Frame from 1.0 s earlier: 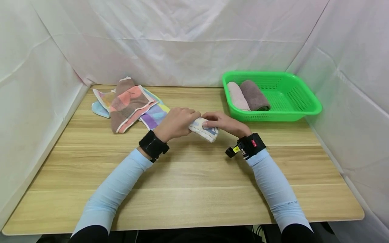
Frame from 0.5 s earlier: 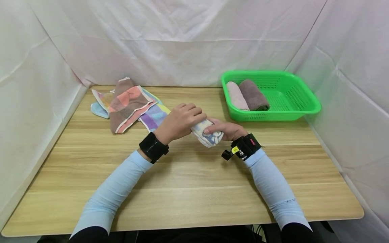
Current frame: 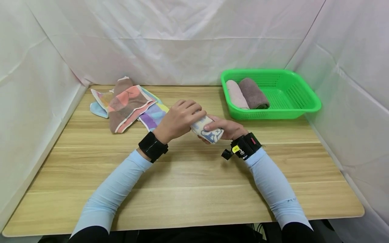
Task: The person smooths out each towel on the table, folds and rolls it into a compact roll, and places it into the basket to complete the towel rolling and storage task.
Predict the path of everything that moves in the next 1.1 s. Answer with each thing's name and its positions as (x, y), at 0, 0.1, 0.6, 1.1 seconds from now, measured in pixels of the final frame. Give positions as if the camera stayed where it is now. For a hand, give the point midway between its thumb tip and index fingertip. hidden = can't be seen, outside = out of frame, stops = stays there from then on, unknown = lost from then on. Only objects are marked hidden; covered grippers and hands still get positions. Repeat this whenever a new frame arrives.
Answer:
white patterned rolled towel: (205, 129) (206, 128) (261, 81) hidden
left hand: (200, 115) (200, 112) (196, 108) unknown
right hand: (199, 126) (199, 124) (259, 81) unknown

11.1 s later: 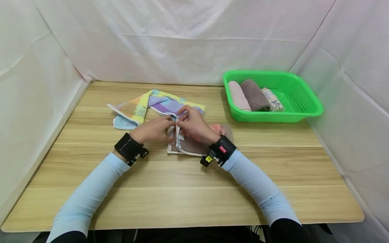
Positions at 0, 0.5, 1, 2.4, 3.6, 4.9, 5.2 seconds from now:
brown and coral towel: (199, 143) (197, 142) (198, 139) (199, 128) stops
left hand: (175, 135) (169, 133) (173, 119) (189, 155) (194, 135) stops
right hand: (177, 118) (180, 129) (206, 146) (199, 133) (203, 137) (204, 135) (207, 134)

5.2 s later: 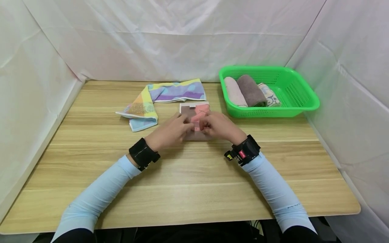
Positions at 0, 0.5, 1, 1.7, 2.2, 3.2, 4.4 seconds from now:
brown and coral towel: (195, 123) (195, 123) (192, 125) (192, 126) (193, 128) (194, 131) (201, 139)

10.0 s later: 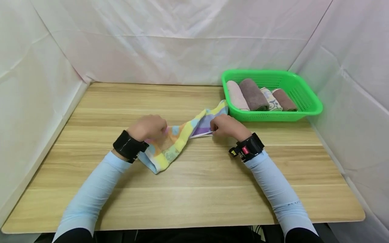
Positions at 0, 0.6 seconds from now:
blue multicolored polka-dot towel: (185, 134) (192, 145)
left hand: (162, 135) (192, 143)

